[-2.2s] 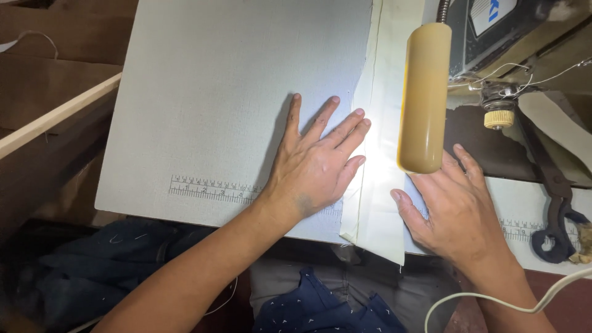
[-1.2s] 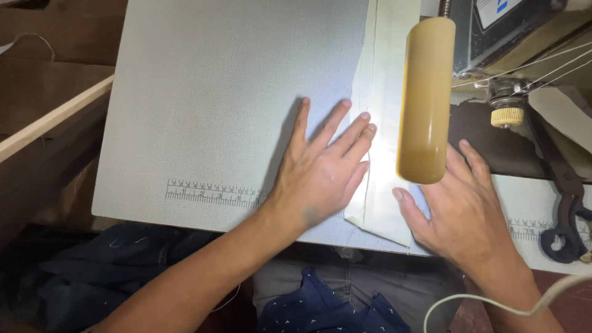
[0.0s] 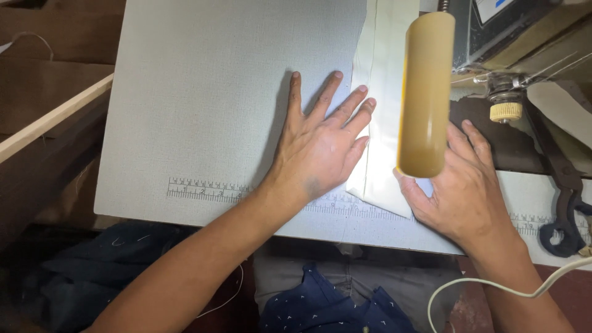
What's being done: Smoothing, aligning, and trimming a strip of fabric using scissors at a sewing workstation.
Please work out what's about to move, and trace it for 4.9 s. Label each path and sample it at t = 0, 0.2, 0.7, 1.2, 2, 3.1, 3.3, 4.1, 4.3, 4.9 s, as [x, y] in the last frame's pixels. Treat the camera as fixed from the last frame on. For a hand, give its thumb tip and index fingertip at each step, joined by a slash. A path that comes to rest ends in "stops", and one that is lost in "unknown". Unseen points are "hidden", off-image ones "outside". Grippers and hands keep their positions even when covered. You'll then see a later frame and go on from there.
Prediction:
cream fabric strip: [385, 79] [388, 76] [387, 77] [389, 63] [387, 60] [389, 41] [389, 38] [388, 37] [388, 30] [389, 22]
left hand: [368, 143]/[373, 108] [366, 161]/[372, 124] [365, 157]/[369, 121] [367, 140]/[372, 103] [354, 153]/[368, 129] [348, 153]/[368, 131] [357, 158]/[370, 126] [364, 153]/[379, 126] [365, 146]/[379, 119] [387, 147]/[393, 112]
right hand: [403, 172]/[411, 157] [401, 189]/[412, 175] [400, 186]/[412, 176] [402, 171]/[412, 165] [403, 188]/[411, 178] [397, 199]/[405, 169] [397, 201]/[403, 168] [400, 185]/[405, 164] [399, 180]/[410, 167] [396, 175]/[408, 147]

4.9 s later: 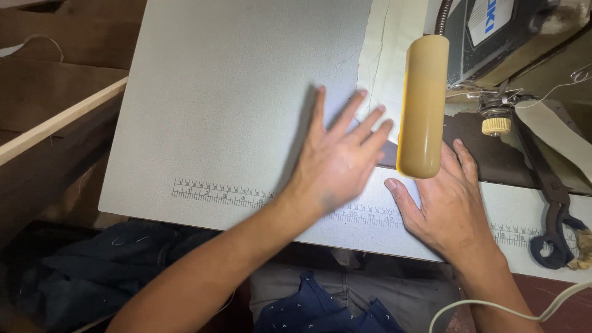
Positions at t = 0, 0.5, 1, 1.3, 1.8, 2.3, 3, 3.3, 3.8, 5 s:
cream fabric strip: [388, 42] [388, 46] [387, 53] [386, 56] [386, 56] [385, 59] [385, 56] [387, 52] stops
large black tailor's scissors: [552, 187] [552, 187] [552, 187] [552, 187] [552, 187] [552, 187] [518, 176] [485, 183] [493, 183] [531, 178]
left hand: [385, 156]/[391, 124] [382, 166]/[393, 139] [380, 162]/[392, 145] [379, 162]/[393, 145] [378, 163]/[392, 144] [378, 164]/[392, 145] [380, 142]/[402, 143] [380, 140]/[392, 145] [373, 144]/[388, 150] [376, 159]/[390, 151]
right hand: [393, 183]/[405, 158] [404, 184]/[414, 164] [414, 165]/[426, 160] [415, 157]/[426, 145] [412, 155]/[433, 161] [428, 160]/[439, 165] [503, 166]/[515, 160] [446, 176]/[475, 174] [447, 169]/[464, 177] [423, 177]/[423, 164]

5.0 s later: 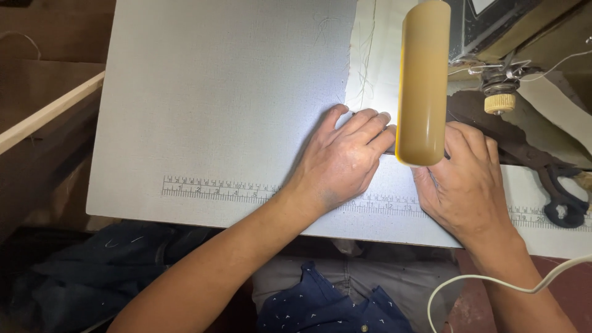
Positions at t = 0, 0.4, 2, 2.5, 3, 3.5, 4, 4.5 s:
cream fabric strip: [381, 28] [381, 26] outside outside [267, 149] [269, 149] [269, 142] [271, 128]
left hand: [374, 145]/[389, 136] [374, 137]/[388, 130] [373, 109]/[391, 99] [423, 36]/[435, 12] [318, 132]/[298, 109] [295, 141]/[277, 85] [382, 135]/[400, 99] [372, 127]/[396, 100]
right hand: [423, 161]/[424, 147] [425, 153]/[424, 134] unknown

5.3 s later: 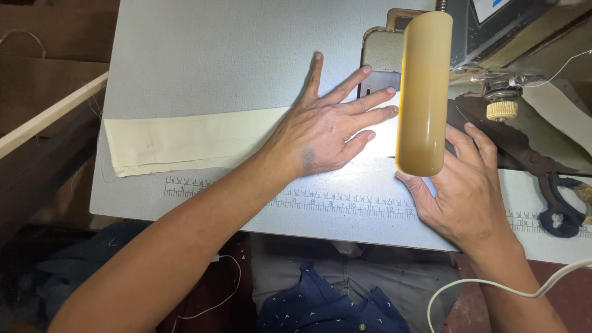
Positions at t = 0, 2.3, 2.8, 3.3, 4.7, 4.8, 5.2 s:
cream fabric strip: [268, 136] [193, 162] [195, 236] [196, 242] [418, 277] [446, 282] [447, 277]
large black tailor's scissors: [535, 162] hidden hidden [379, 214] [552, 184] stops
left hand: [372, 134]/[396, 111] [263, 91]/[269, 58] [263, 172]/[232, 120] [268, 176]/[220, 126] [455, 228]/[448, 175] [491, 284]/[490, 219] [462, 225]/[473, 181]

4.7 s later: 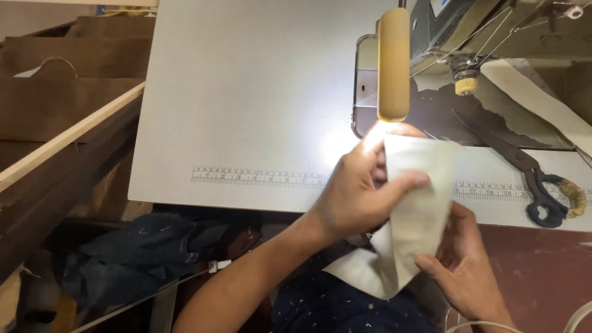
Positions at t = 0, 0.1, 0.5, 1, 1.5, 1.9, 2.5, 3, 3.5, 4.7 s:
cream fabric strip: [407, 236] [429, 236] [431, 235] [395, 231] [405, 210] [404, 193] [407, 189] stops
left hand: [425, 179]/[420, 142] [448, 209]/[448, 165] [430, 176]/[435, 140] [400, 161]/[395, 130] [398, 151]/[385, 122] [397, 134]/[384, 93] [396, 135]/[390, 98] [394, 135]/[389, 97] [395, 135]/[386, 97] [392, 134]/[383, 95]
right hand: [419, 257]/[433, 201] [435, 271]/[447, 206] [420, 265]/[438, 230] [398, 193]/[412, 153] [405, 155]/[409, 123] [409, 129]/[406, 99] [411, 129]/[412, 92] [415, 125]/[406, 103] [416, 121]/[413, 88] [421, 123]/[406, 96]

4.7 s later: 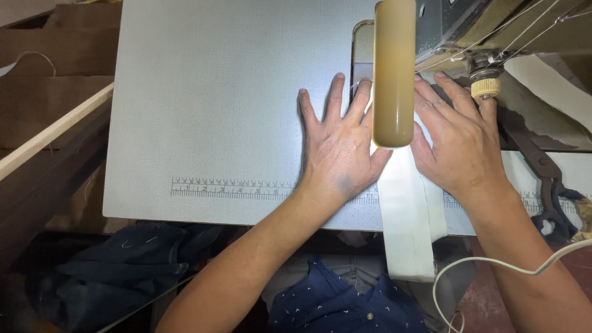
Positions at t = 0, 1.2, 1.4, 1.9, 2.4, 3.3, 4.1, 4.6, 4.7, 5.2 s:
cream fabric strip: [408, 199] [406, 199] [406, 197] [401, 190] [402, 184] [402, 188] [400, 187] [402, 179] [402, 177] [402, 168]
left hand: [392, 139]/[381, 93] [395, 138]/[386, 81] [395, 142]/[385, 82] [395, 139]/[385, 79] [400, 140]/[384, 80] [396, 184]/[390, 115] [396, 182]/[386, 114] [398, 183]/[392, 115] [399, 182]/[392, 114] [396, 175]/[392, 108]
right hand: [425, 124]/[408, 93] [421, 126]/[408, 94] [421, 127]/[408, 98] [421, 130]/[408, 95] [418, 134]/[409, 94] [410, 129]/[409, 103] [428, 136]/[425, 109] [408, 179]/[406, 151] [407, 179]/[406, 152] [409, 171]/[411, 149]

